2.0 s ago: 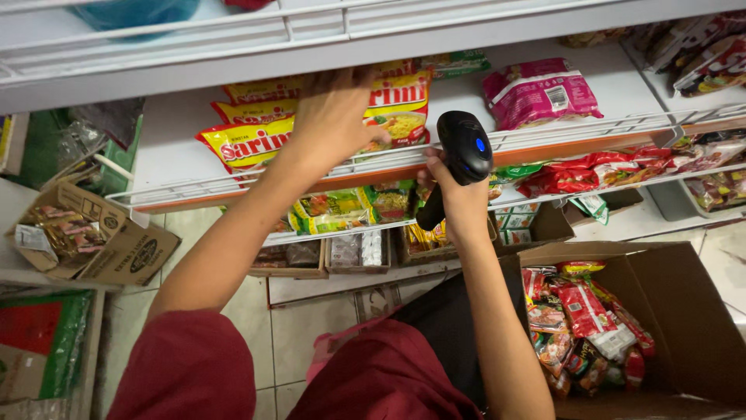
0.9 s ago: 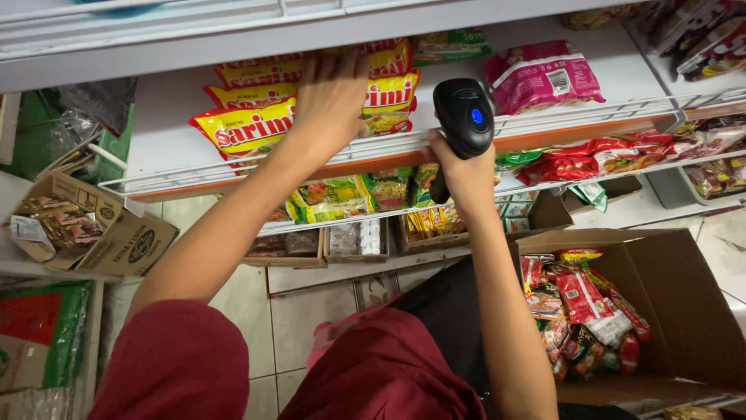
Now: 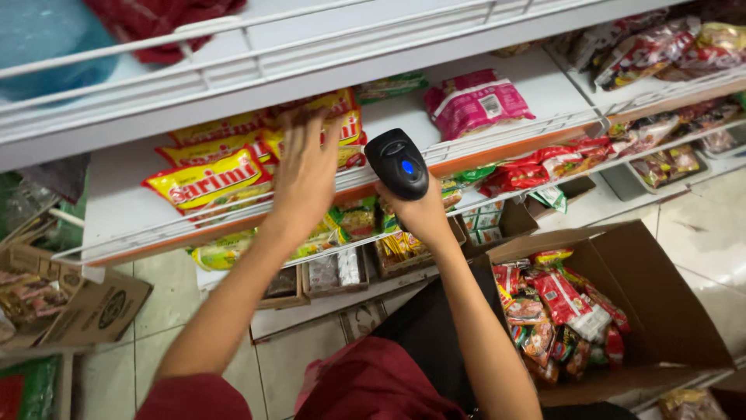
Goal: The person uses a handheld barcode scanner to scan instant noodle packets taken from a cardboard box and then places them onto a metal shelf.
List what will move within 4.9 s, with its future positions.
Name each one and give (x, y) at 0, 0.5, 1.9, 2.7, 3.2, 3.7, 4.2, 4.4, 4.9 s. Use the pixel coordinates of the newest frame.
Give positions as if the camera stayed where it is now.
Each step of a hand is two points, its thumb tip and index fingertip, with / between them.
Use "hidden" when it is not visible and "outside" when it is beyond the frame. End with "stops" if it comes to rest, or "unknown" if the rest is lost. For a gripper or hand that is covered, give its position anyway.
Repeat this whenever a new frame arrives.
black handheld barcode scanner: (397, 168) (552, 238) (557, 295) (580, 270) (577, 308) (583, 308) (563, 299) (566, 298) (516, 239)
yellow-red Sarimi noodle packet: (559, 297) (559, 297) (559, 297) (541, 248) (554, 250) (541, 335) (518, 335) (516, 316) (451, 224)
left hand: (320, 161)/(339, 115) (502, 217)/(511, 203) (514, 264)/(539, 251) (527, 271)/(520, 244) (544, 281)/(533, 251) (550, 314)/(562, 302) (513, 293)/(511, 262) (510, 297)/(506, 264) (431, 248)/(397, 187)
right hand: (378, 186)/(385, 174) (528, 247)/(532, 246) (555, 313)/(567, 307) (566, 278)/(568, 278) (553, 318)/(556, 315) (590, 321)/(562, 310) (547, 311)/(540, 299) (575, 302)/(539, 290) (476, 251)/(487, 226)

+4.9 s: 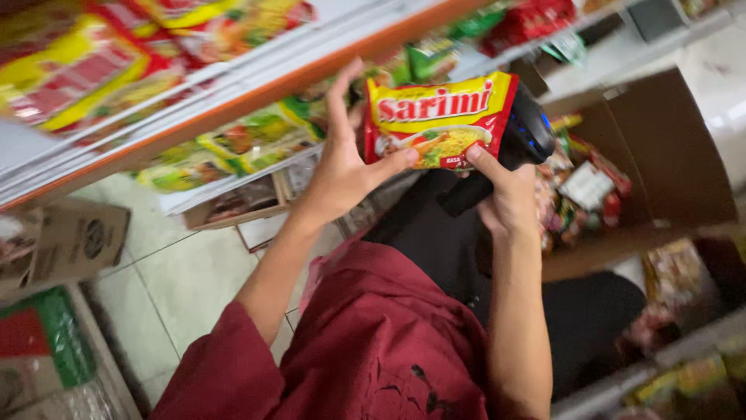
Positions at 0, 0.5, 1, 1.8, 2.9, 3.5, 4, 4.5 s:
black handheld barcode scanner: (520, 134) (374, 15) (366, 11) (472, 50) (543, 183) (559, 173) (590, 160) (661, 190)
yellow-red Sarimi noodle packet: (437, 123) outside (233, 3) (219, 7) stops
yellow-red Sarimi noodle packet: hidden hidden hidden hidden (489, 137) (543, 136) (561, 157) (583, 177)
left hand: (411, 158)/(363, 74) (194, 39)/outside (216, 30)/outside (429, 101)/(434, 56) (487, 162)/(493, 152) (531, 141)/(527, 136) (555, 154)/(550, 154) (538, 188)/(557, 167)
right hand: (468, 152)/(485, 118) (328, 49)/(343, 3) (332, 46)/(337, 0) (437, 80)/(446, 51) (544, 209)/(560, 183) (549, 190)/(564, 179) (571, 178)/(588, 163) (609, 200)/(633, 180)

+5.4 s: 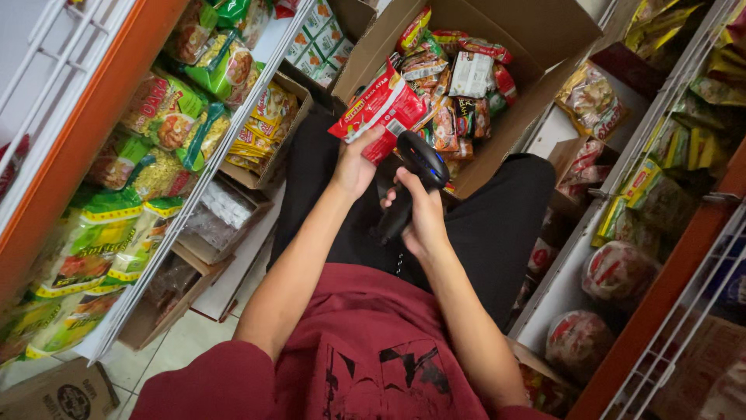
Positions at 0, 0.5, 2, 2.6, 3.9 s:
black handheld barcode scanner: (417, 169) (437, 169) (161, 149) outside (415, 78)
yellow-red Sarimi noodle packet: (382, 113) (402, 159) (45, 236) outside hidden
left hand: (377, 131)/(378, 111) (412, 200)/(389, 147) (27, 304)/outside outside (375, 135)/(374, 121)
right hand: (404, 171)/(403, 174) (409, 186)/(420, 154) (161, 225)/(137, 155) outside (398, 99)/(400, 96)

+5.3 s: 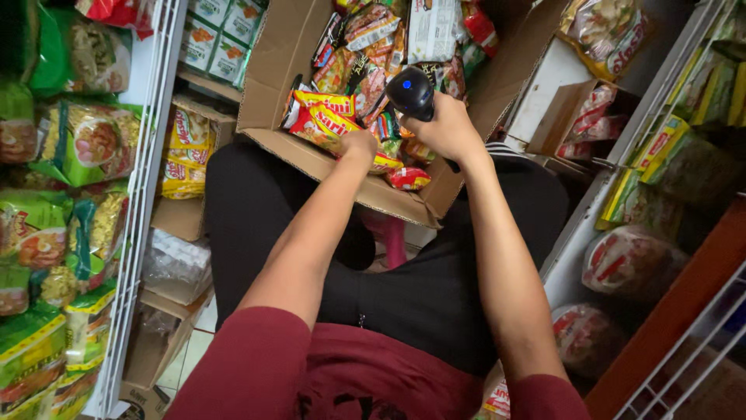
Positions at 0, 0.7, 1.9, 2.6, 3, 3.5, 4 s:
black handheld barcode scanner: (411, 96) (417, 87) (436, 98) (420, 166) (402, 150) (90, 255) outside
yellow-red Sarimi noodle packet: (375, 160) (387, 139) (337, 94) (322, 115) (287, 199) (68, 389) outside
left hand: (369, 145)/(366, 146) (386, 139)/(374, 139) (340, 108)/(325, 72) (333, 120)/(298, 73) (310, 217)/(327, 212) (27, 400)/(2, 314) outside
right hand: (405, 122)/(415, 107) (411, 111)/(424, 102) (406, 128)/(415, 119) (389, 182)/(395, 176) (358, 170)/(348, 142) (106, 339)/(79, 255) outside

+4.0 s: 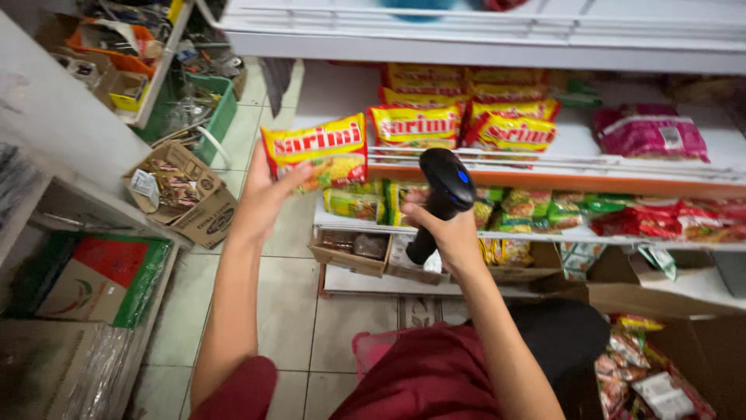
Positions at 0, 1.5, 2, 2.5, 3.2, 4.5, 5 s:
black handheld barcode scanner: (443, 192) (414, 166) (532, 191) (735, 339) (687, 350) (723, 382) (707, 398)
yellow-red Sarimi noodle packet: (317, 155) (356, 89) (343, 79) stops
yellow-red Sarimi noodle packet: hidden hidden hidden hidden (550, 397) (698, 354) (665, 367)
left hand: (309, 169)/(291, 134) (358, 103)/(329, 65) (455, 166)/(463, 151) (648, 303)/(659, 301) outside/(564, 417) (653, 369)/(656, 360) (655, 363)/(654, 352)
right hand: (408, 211)/(418, 191) (386, 180)/(397, 179) (498, 203)/(508, 196) (695, 336)/(701, 338) (671, 359)/(688, 357) (715, 369)/(700, 362) (686, 388)/(686, 383)

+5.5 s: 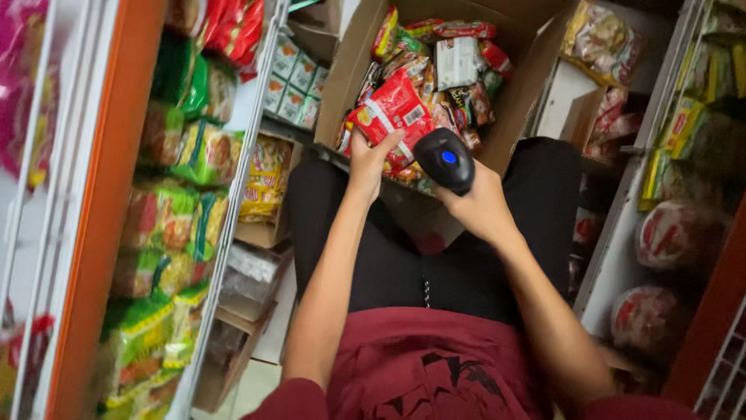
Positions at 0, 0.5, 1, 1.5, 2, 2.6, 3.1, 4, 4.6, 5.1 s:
black handheld barcode scanner: (444, 162) (452, 175) (365, 180) (121, 360) outside outside (344, 190) (408, 145) (424, 126) (438, 115)
yellow-red Sarimi noodle packet: (393, 117) (403, 194) (330, 245) outside outside outside hidden hidden hidden hidden
yellow-red Sarimi noodle packet: hidden hidden hidden hidden hidden hidden hidden (358, 190) (372, 162) (396, 147)
left hand: (399, 135)/(382, 112) (388, 224)/(404, 218) (282, 269)/(261, 233) outside outside outside (310, 236)/(296, 221) (392, 186)/(393, 184) (380, 168)/(380, 162) (381, 170)/(377, 166)
right hand: (435, 187)/(441, 165) (443, 187)/(425, 172) (369, 231)/(357, 195) outside/(96, 358) outside outside (328, 216)/(326, 205) (411, 168)/(411, 132) (420, 142)/(427, 137) (410, 130)/(413, 128)

